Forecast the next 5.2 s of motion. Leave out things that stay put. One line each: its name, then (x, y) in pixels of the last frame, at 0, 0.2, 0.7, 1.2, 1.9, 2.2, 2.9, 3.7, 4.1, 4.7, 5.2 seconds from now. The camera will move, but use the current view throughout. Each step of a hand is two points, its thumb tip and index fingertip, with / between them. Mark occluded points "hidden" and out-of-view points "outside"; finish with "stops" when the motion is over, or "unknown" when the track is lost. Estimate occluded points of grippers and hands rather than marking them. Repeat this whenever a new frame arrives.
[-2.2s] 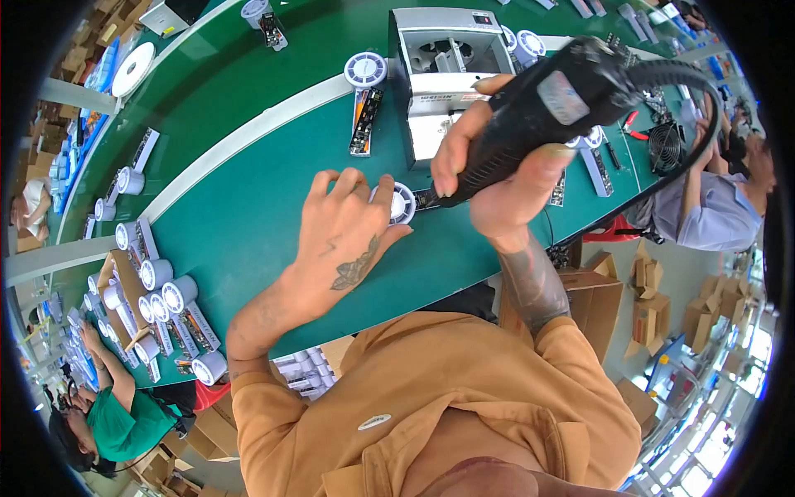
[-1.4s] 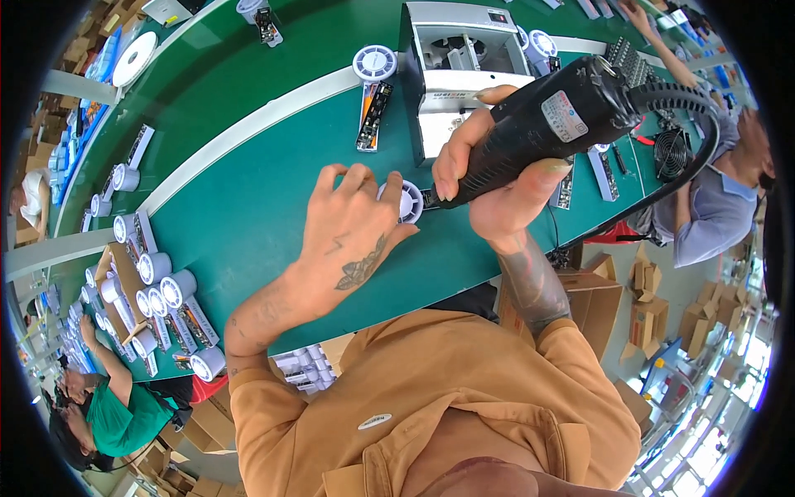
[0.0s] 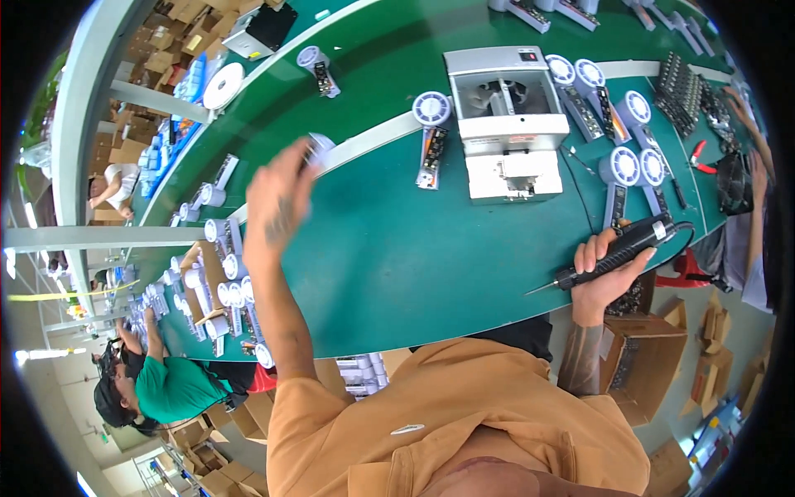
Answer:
black electric screwdriver: (617, 252) (613, 248) (614, 249) (614, 250) (668, 147) (568, 87) (549, 144) (573, 97) (602, 172) (604, 246) (577, 105)
lavender handheld fan with exposed circuit board: (313, 152) (271, 143) (255, 157) stops
lavender handheld fan with exposed circuit board: (317, 68) (317, 68) (310, 71) (314, 74) (429, 227) (467, 236) (464, 234) (484, 234) (489, 233) (491, 233) (484, 235)
left hand: (318, 167)/(309, 143) (276, 145)/(274, 131) (301, 85)/(308, 82) (303, 90)/(312, 77) (391, 237)/(392, 234) (460, 242)/(458, 229) (475, 248)/(473, 228) (498, 249)/(493, 230) (498, 249)/(493, 229) (500, 248)/(489, 233) (472, 262)/(459, 215)
right hand: (654, 251)/(622, 219) (651, 249)/(619, 215) (648, 252)/(619, 219) (648, 257)/(616, 222) (702, 193)/(600, 89) (524, 128)/(527, 95) (555, 177)/(520, 114) (611, 136)/(545, 72) (635, 207)/(572, 134) (603, 298)/(552, 194) (581, 134)/(536, 80)

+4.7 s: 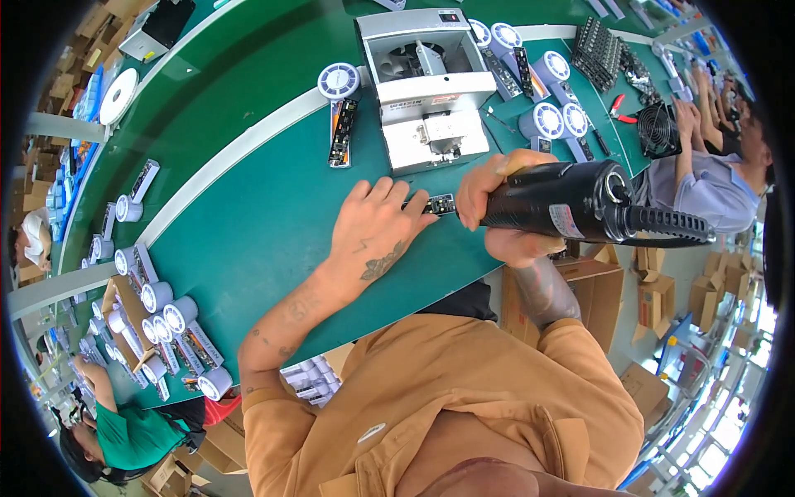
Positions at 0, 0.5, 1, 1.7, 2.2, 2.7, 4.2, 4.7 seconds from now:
black electric screwdriver: (559, 201) (529, 58) (483, 102) (489, 117) (490, 115) (477, 110) (510, 139) (495, 178)
lavender handheld fan with exposed circuit board: (417, 206) (412, 209) (401, 213) (400, 213) (400, 214) (400, 214) (398, 218) (394, 222)
left hand: (428, 221)/(414, 207) (404, 241)/(382, 193) (378, 250)/(354, 209) (379, 250)/(355, 213) (378, 250)/(355, 215) (377, 252)/(359, 216) (381, 254)/(361, 216) (381, 254)/(362, 225)
right hand: (569, 253)/(490, 154) (544, 84)/(474, 36) (514, 147)/(424, 72) (526, 168)/(428, 86) (523, 169)/(429, 88) (484, 178)/(404, 98) (556, 185)/(449, 99) (499, 259)/(418, 151)

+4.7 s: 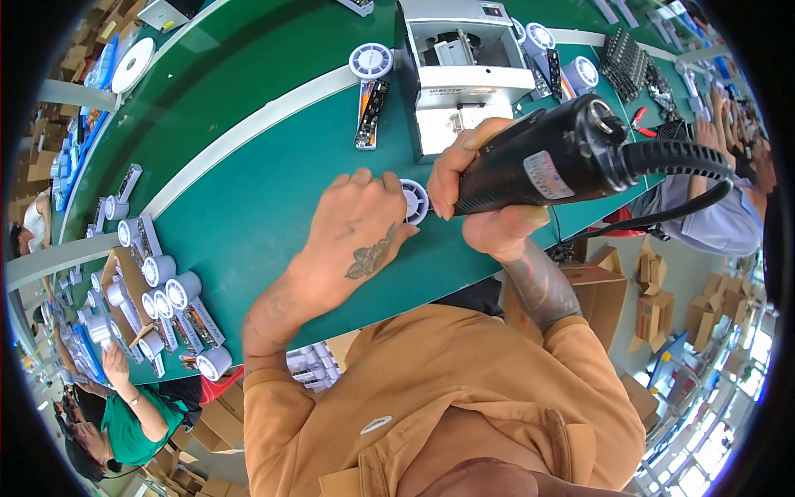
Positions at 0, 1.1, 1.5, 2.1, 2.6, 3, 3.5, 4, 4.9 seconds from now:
black electric screwdriver: (540, 159) (518, 197) (584, 197) (580, 69) (569, 118) (579, 133) (579, 158) (558, 89) (584, 175)
lavender handheld fan with exposed circuit board: (422, 201) (183, 95) stops
lavender handheld fan with exposed circuit board: (355, 5) outside (299, 11) (434, 204) (437, 199) (433, 200) (431, 204) (436, 193) (439, 194)
left hand: (403, 234)/(387, 203) (325, 5)/outside (297, 34)/outside (428, 221)/(437, 190) (435, 216)/(438, 196) (434, 217)/(437, 195) (429, 220)/(434, 198) (428, 212)/(435, 185) (434, 212)/(438, 186)
right hand: (546, 233)/(462, 129) (544, 185)/(502, 171) (613, 202)/(562, 166) (571, 90)/(535, 53) (589, 150)/(523, 86) (595, 172)/(531, 94) (602, 221)/(527, 126) (572, 117)/(511, 61) (578, 234)/(523, 136)

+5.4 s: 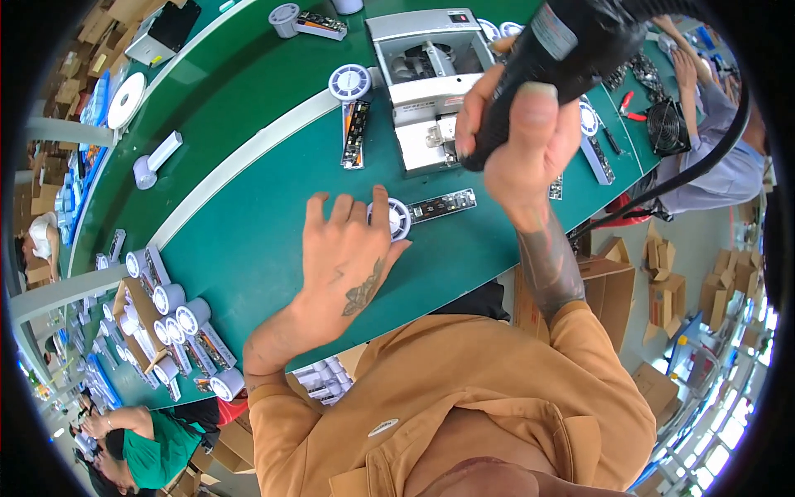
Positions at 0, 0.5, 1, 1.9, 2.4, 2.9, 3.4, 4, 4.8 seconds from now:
black electric screwdriver: (547, 65) (485, 102) (477, 134) (549, 63) (504, 133) (508, 140) (563, 188) (535, 195) (578, 192)
lavender handheld fan with exposed circuit board: (421, 211) (407, 217) (405, 223) (420, 216) (404, 221) (401, 224) (348, 225) (204, 115) (204, 115)
lavender handheld fan with exposed circuit board: (304, 21) (304, 21) (304, 21) (304, 21) (304, 21) (304, 21) (304, 21) (304, 21) (276, 7)
left hand: (396, 245)/(379, 195) (399, 246)/(379, 198) (399, 247)/(380, 210) (394, 250)/(379, 203) (397, 250)/(383, 203) (397, 251)/(382, 209) (308, 234)/(309, 189) (247, 75)/(255, 50) (252, 78)/(261, 64)
right hand: (544, 103)/(500, 44) (497, 146)/(436, 78) (464, 192)/(412, 115) (530, 82)/(499, 50) (517, 181)/(441, 100) (514, 192)/(440, 114) (619, 213)/(540, 129) (569, 187)/(526, 166) unknown

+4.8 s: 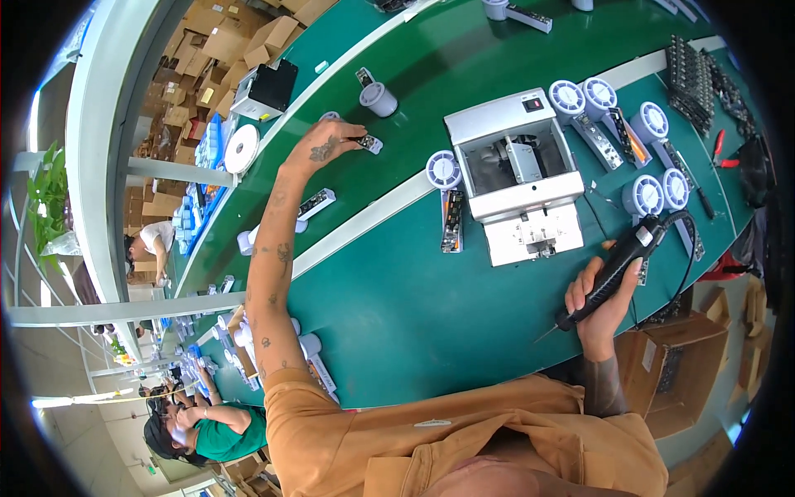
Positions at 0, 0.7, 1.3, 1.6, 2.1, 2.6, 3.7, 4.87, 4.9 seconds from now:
black electric screwdriver: (648, 292) (688, 308) (592, 215) (581, 243) (569, 256) (622, 223) (622, 313) (558, 243) (555, 245)
lavender handheld fan with exposed circuit board: (352, 134) (391, 243) (486, 304) (486, 302) (487, 301) (502, 301) (512, 294) (502, 302) (504, 302)
left hand: (359, 148)/(365, 133) (382, 247)/(384, 227) (503, 313)/(497, 295) (504, 309)/(499, 292) (506, 308)/(500, 292) (527, 311)/(526, 290) (514, 304)/(510, 283) (497, 318)/(485, 272) (497, 318)/(486, 273)

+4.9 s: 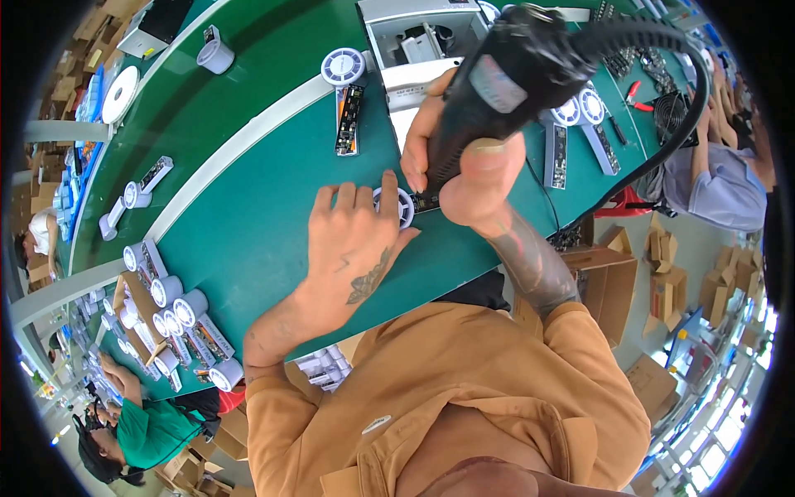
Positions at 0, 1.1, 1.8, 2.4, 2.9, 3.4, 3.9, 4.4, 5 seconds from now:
black electric screwdriver: (497, 102) (535, 124) (556, 203) (551, 188) (571, 185) (565, 57) (550, 103) (545, 130) (537, 48)
lavender handheld fan with exposed circuit board: (415, 205) (410, 212) (392, 234) (166, 147) stops
lavender handheld fan with exposed circuit board: (215, 52) (215, 52) (215, 52) (215, 52) outside (399, 217) (400, 211) (403, 208) (408, 205)
left hand: (403, 233)/(387, 179) (403, 236)/(386, 188) (372, 234)/(362, 199) (179, 140)/(148, 134) (162, 62)/(153, 56) (391, 246)/(413, 222) (395, 226)/(405, 209) (397, 225)/(405, 208) (410, 224)/(416, 206)
right hand: (505, 148)/(430, 79) (567, 192)/(462, 85) (571, 252)/(475, 190) (588, 195)/(545, 159) (614, 181)/(564, 150) (559, 102)/(498, 38) (592, 152)/(493, 63) (580, 190)/(483, 98) (571, 98)/(481, 33)

